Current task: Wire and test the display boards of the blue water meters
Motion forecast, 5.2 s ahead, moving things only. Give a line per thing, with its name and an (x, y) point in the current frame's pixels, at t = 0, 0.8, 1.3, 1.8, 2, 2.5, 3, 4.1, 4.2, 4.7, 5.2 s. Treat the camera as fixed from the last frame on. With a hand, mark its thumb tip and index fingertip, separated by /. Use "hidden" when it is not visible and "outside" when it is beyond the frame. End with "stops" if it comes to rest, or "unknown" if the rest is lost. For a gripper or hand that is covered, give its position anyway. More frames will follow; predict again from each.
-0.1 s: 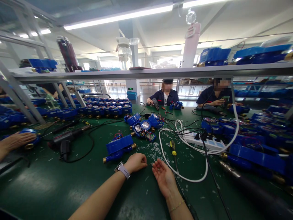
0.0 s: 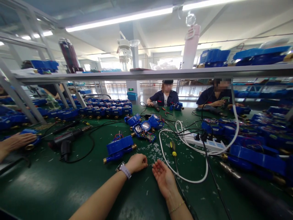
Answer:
left hand: (149, 164)/(145, 164) (154, 164)/(152, 165) (142, 155)/(143, 150) (135, 174)/(135, 159) (128, 171)/(129, 160) (130, 167)/(135, 161) (132, 168)/(134, 159) (125, 179)/(125, 177) (125, 179)/(126, 178) (130, 170)/(132, 171) (131, 173)/(130, 175)
right hand: (160, 161)/(159, 160) (162, 162)/(159, 160) (159, 164)/(156, 161) (159, 163)/(156, 161) (158, 164)/(155, 162) (158, 163)/(154, 162) (157, 163)/(154, 161) (146, 167)/(143, 168) (145, 168)/(143, 168) (146, 170)/(140, 170) (147, 170)/(140, 170)

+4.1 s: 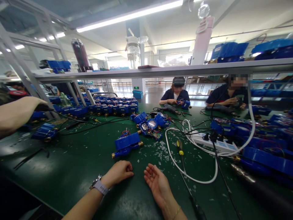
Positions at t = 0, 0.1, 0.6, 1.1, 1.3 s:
left hand: (132, 173)/(132, 172) (132, 174)/(133, 173) (138, 166)/(139, 167) (138, 168)/(137, 170) (148, 165)/(149, 168)

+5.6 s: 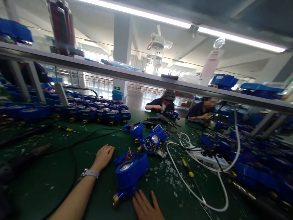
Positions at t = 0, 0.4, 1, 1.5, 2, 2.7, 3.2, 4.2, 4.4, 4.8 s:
blue water meter with brass fittings: (131, 173) (131, 173) (131, 173) (132, 174) (132, 173) (151, 181) (159, 198) (147, 182) (143, 180) (141, 180)
left hand: (113, 149)/(116, 150) (106, 151)/(108, 150) (108, 170)/(111, 168) (119, 167)/(117, 168) (117, 165)/(118, 168) (145, 194)/(140, 169) (150, 215)/(152, 182) (130, 170)/(122, 161) (126, 167)/(127, 166) (124, 170)/(121, 157)
right hand: (133, 216)/(131, 196) (140, 204)/(139, 181) outside/(162, 201) outside/(177, 212) (160, 216)/(157, 190) (182, 191)/(173, 183) (185, 197)/(180, 184) outside/(162, 194) outside/(159, 199) outside/(159, 201)

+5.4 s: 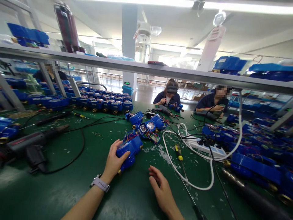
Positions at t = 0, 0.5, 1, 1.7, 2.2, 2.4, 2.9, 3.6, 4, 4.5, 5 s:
blue water meter with brass fittings: (129, 152) (148, 165) (143, 160) (148, 164) (141, 164) (141, 165) (142, 163) (141, 159) (140, 158) (139, 163) (139, 160)
green LCD display board in blue casing: (139, 144) (139, 144) (139, 144) (139, 144) (141, 144) (144, 141) (163, 182) (159, 172) (158, 172) (157, 179) (153, 180)
left hand: (127, 150)/(122, 141) (141, 179)/(149, 174) (132, 161)/(132, 152) (139, 169)/(137, 160) (138, 146)/(136, 145) (142, 144)/(139, 139) (151, 187)/(155, 167) (137, 169)/(142, 153) (149, 179)/(144, 177) (148, 189)/(143, 188) (142, 181)/(148, 171)
right hand: (151, 176)/(150, 167) (173, 165)/(166, 160) (157, 173)/(156, 161) (148, 184)/(152, 163) (140, 200)/(144, 170) (145, 192)/(144, 170) (169, 168)/(154, 168) (161, 172)/(161, 165) (158, 175)/(160, 165) (160, 182)/(159, 168) (157, 183)/(155, 172)

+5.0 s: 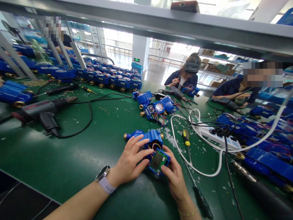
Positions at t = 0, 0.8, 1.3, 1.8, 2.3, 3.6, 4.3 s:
left hand: (146, 159)/(153, 151) (155, 178)/(156, 149) (156, 179)/(155, 150) (155, 176)/(154, 150) (146, 157)/(153, 149) (147, 161)/(149, 161) (147, 160)/(150, 157)
right hand: (162, 164)/(160, 153) (165, 160)/(163, 146) (164, 160)/(163, 147) (160, 163)/(162, 150) (163, 161)/(162, 150) (170, 156)/(165, 148) (170, 154)/(164, 153)

